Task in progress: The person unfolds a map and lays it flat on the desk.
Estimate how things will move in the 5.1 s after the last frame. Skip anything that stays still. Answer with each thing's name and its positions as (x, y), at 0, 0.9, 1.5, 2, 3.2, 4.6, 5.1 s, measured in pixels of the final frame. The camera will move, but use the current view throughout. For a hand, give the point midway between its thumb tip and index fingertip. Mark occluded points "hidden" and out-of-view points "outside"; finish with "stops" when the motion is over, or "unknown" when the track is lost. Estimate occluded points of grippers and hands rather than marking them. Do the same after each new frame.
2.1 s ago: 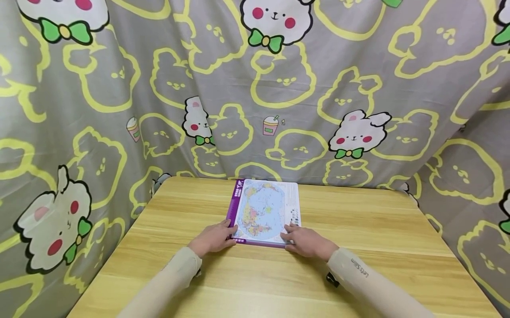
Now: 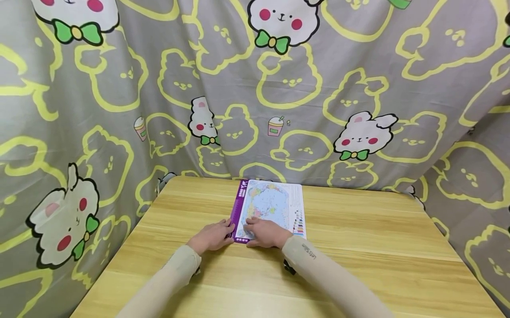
folding world map with purple border: (269, 211) (269, 211) (269, 211) (273, 209) (289, 204) (301, 203) (304, 203)
right hand: (244, 238) (245, 235) (248, 227) (256, 219) (299, 209) (336, 209) (344, 210)

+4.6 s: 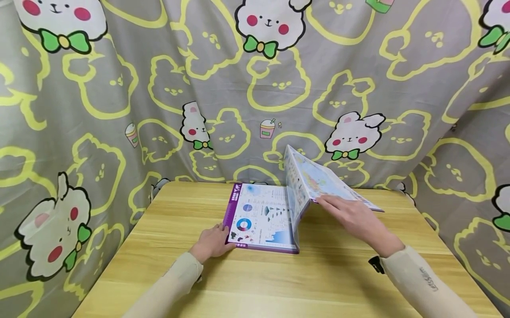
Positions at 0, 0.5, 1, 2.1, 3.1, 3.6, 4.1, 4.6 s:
left hand: (231, 238) (228, 238) (224, 238) (213, 237) (199, 236) (194, 234) stops
right hand: (327, 208) (335, 209) (343, 210) (356, 218) (352, 228) (350, 237) (348, 243) (345, 248)

